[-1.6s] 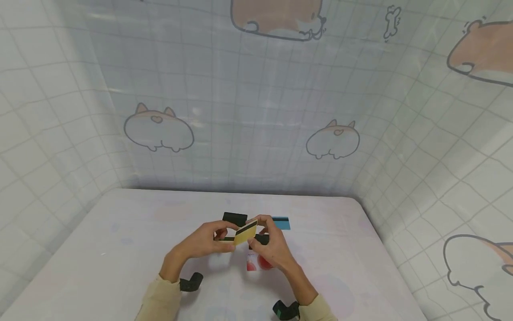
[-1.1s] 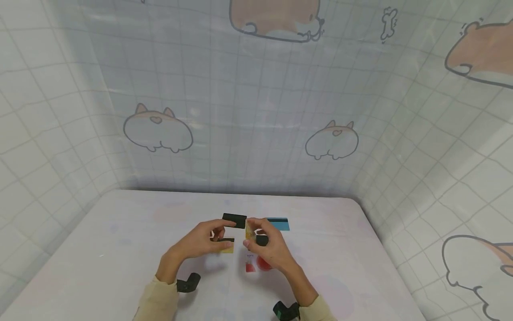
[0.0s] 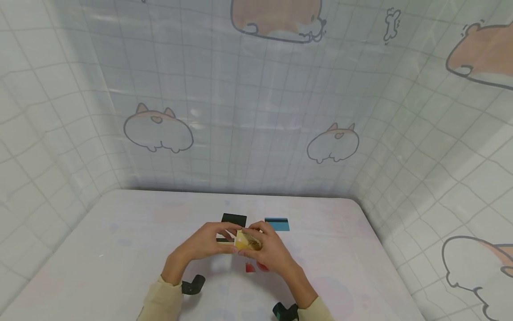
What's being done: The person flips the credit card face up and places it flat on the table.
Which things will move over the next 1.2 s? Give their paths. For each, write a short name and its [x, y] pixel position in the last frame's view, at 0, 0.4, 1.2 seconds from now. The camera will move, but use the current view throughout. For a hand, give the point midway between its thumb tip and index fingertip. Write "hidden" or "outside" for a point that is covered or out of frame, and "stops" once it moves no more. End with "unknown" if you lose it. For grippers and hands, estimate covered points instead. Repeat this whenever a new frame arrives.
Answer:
gold credit card: [248, 240] [246, 239] [231, 245]
left hand: [232, 242] [230, 241] [214, 249]

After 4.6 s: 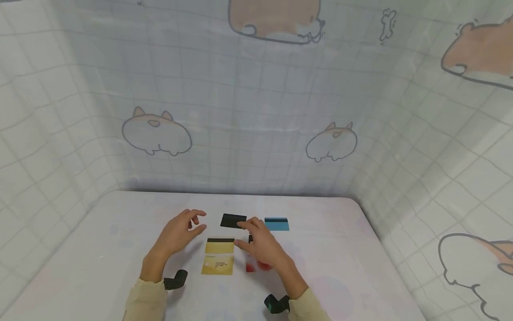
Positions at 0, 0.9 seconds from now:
left hand: [197, 225] [204, 245]

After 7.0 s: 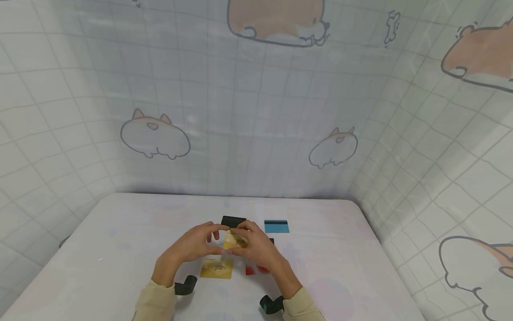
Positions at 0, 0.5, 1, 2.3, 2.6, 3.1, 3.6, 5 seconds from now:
gold credit card: [236, 239] [234, 235] [230, 235] [225, 243] [225, 246] [224, 250] [224, 250] [224, 246]
left hand: [219, 243] [220, 239] [212, 237] [205, 249] [204, 253] [204, 256] [204, 257] [210, 242]
right hand: [221, 244] [224, 239] [225, 238] [226, 247] [226, 252] [226, 256] [227, 256] [228, 244]

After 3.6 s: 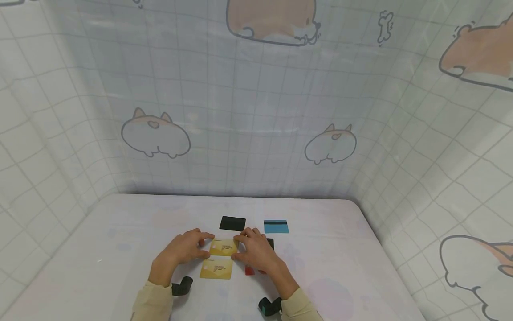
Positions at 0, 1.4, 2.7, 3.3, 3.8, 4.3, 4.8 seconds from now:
left hand: [202, 250] [208, 236] [211, 214] [216, 215] [216, 219] [214, 223] [213, 226]
right hand: [225, 250] [226, 237] [237, 217] [235, 216] [236, 220] [235, 224] [232, 230]

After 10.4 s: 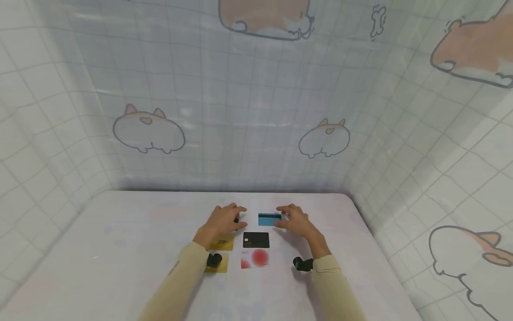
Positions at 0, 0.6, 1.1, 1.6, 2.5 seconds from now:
left hand: [239, 220] [250, 218] [253, 218] stops

